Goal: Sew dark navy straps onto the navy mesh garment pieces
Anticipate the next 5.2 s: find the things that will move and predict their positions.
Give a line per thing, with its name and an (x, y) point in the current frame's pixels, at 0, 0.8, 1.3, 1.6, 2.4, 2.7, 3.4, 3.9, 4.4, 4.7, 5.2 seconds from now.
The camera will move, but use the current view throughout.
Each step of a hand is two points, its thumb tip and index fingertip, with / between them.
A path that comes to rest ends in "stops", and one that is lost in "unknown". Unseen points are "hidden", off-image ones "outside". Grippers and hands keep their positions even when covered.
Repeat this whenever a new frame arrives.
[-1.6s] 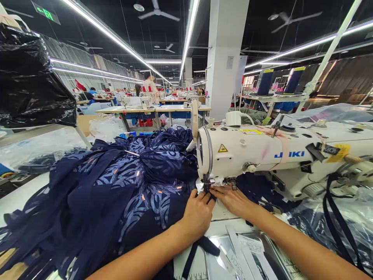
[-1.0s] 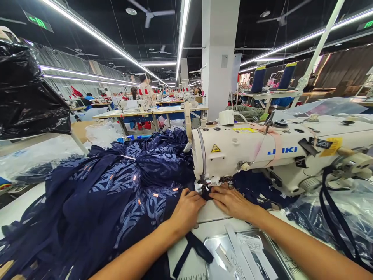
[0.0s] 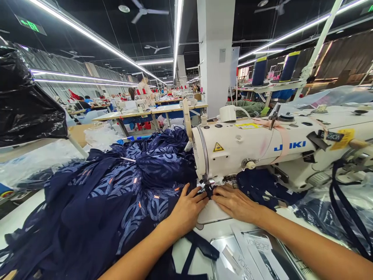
navy mesh garment piece with straps: (174, 205) (175, 198) (176, 197) (179, 190) (181, 186) (180, 188) (188, 193) (185, 199) (185, 200) (182, 202) (185, 203)
left hand: (201, 208)/(209, 202) (196, 199)/(208, 196) (200, 196)/(199, 195) (200, 195)/(202, 186) (202, 191)/(204, 185) (202, 190)/(204, 184) (204, 214)/(197, 208) (210, 208)/(210, 217) (204, 218)/(210, 220) (207, 229)/(211, 222) (207, 227)/(213, 224)
right hand: (217, 201)/(213, 203) (217, 197)/(210, 194) unknown

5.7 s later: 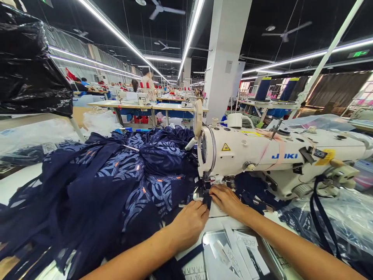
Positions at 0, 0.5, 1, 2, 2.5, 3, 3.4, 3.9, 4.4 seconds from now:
navy mesh garment piece with straps: (182, 201) (181, 199) (180, 199) (182, 195) (182, 194) (176, 192) (177, 194) (173, 190) (174, 188)
short dark navy strap piece: (208, 197) (207, 196) (206, 196) (206, 190) (206, 188) stops
left hand: (202, 221)/(208, 216) (201, 218)/(207, 215) (203, 217)/(208, 214) (205, 206)/(208, 203) (206, 202)/(210, 200) (197, 199)/(204, 199) (198, 203)/(207, 199) (194, 202)/(205, 198) (194, 200)/(204, 197)
right hand: (212, 195)/(210, 198) (210, 194)/(210, 198) (212, 197)/(210, 201) (218, 195)/(206, 191) (217, 194)/(206, 188) (211, 197)/(205, 196) stops

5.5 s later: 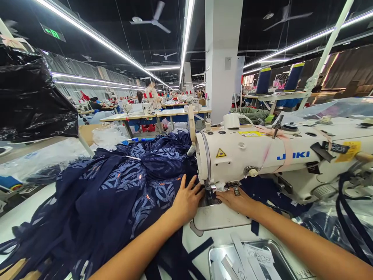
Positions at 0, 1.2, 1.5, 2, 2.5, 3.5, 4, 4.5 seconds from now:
navy mesh garment piece with straps: (178, 191) (181, 190) (180, 193) (179, 204) (186, 187) stops
navy mesh garment piece with straps: hidden hidden hidden (136, 252) (151, 260) (164, 233) (169, 242) (164, 239)
short dark navy strap piece: hidden hidden hidden hidden hidden hidden (229, 205) (214, 203)
left hand: (200, 198)/(206, 191) (200, 194)/(206, 190) (192, 203)/(202, 203) (164, 275)/outside (182, 257)/(177, 278) (206, 219)/(205, 231) (208, 227)/(216, 223) (206, 238)/(215, 222)

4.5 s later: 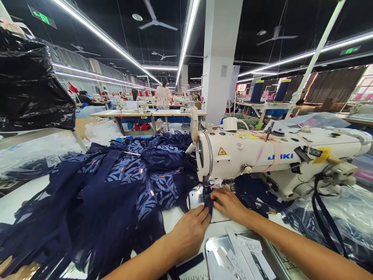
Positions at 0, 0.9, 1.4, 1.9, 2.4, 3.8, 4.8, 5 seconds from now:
navy mesh garment piece with straps: (162, 233) (161, 231) (162, 230) (163, 229) (163, 228) (161, 217) (171, 204) (171, 202)
short dark navy strap piece: (210, 200) (209, 200) (209, 197) (208, 195) (208, 192) (207, 192) hidden hidden
left hand: (203, 231)/(211, 216) (204, 223)/(209, 219) (208, 219)/(211, 212) (210, 213)/(212, 208) (211, 211)/(213, 203) (196, 208)/(207, 202) (197, 197)/(200, 195) (195, 198)/(199, 192)
right hand: (215, 202)/(212, 202) (213, 200)/(211, 204) (217, 201)/(209, 200) (219, 200)/(208, 196) (219, 197)/(208, 192) (215, 203)/(209, 202) unknown

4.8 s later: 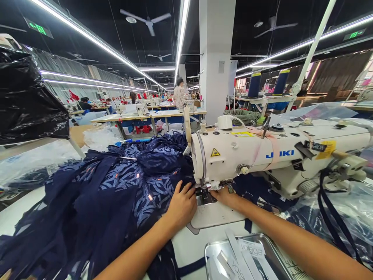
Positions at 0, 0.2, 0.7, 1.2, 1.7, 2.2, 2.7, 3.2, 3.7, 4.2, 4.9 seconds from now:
navy mesh garment piece with straps: (169, 208) (170, 207) (173, 201) (175, 198) (160, 230) (156, 226) (182, 209) (181, 208) (174, 217) stops
short dark navy strap piece: hidden hidden hidden hidden hidden hidden (239, 196) (216, 196) (208, 203) (207, 201) (207, 200)
left hand: (196, 200)/(199, 197) (194, 201)/(199, 194) (195, 198)/(201, 191) (195, 195)/(202, 189) (179, 221)/(181, 224) (160, 230)/(162, 234) (206, 224)/(199, 231) (206, 212)/(211, 217) (200, 236)/(213, 222) (204, 232)/(209, 227) (203, 231)/(211, 223)

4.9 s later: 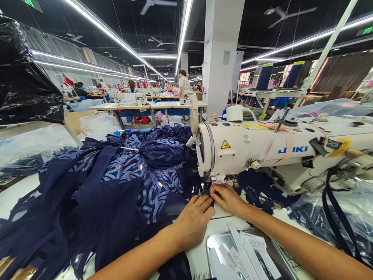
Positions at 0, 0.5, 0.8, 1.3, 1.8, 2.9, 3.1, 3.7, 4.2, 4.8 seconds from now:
navy mesh garment piece with straps: (176, 206) (175, 207) (176, 204) (176, 204) (177, 203) (175, 202) (174, 200) (175, 195) (174, 190) (176, 184)
left hand: (204, 222)/(212, 215) (205, 220)/(212, 212) (208, 217)/(214, 206) (208, 209)/(213, 202) (208, 203)/(212, 198) (201, 208)/(210, 199) (199, 208)/(210, 200) (197, 202)/(208, 197) (193, 193)/(206, 191) (196, 190)/(203, 183)
right hand: (213, 194)/(212, 198) (216, 202)/(210, 202) (218, 198)/(210, 197) (221, 194)/(209, 191) (222, 192)/(210, 188) (217, 198)/(208, 197) (217, 200)/(210, 199) (215, 200)/(210, 198) (214, 190)/(208, 187) (214, 188)/(209, 187)

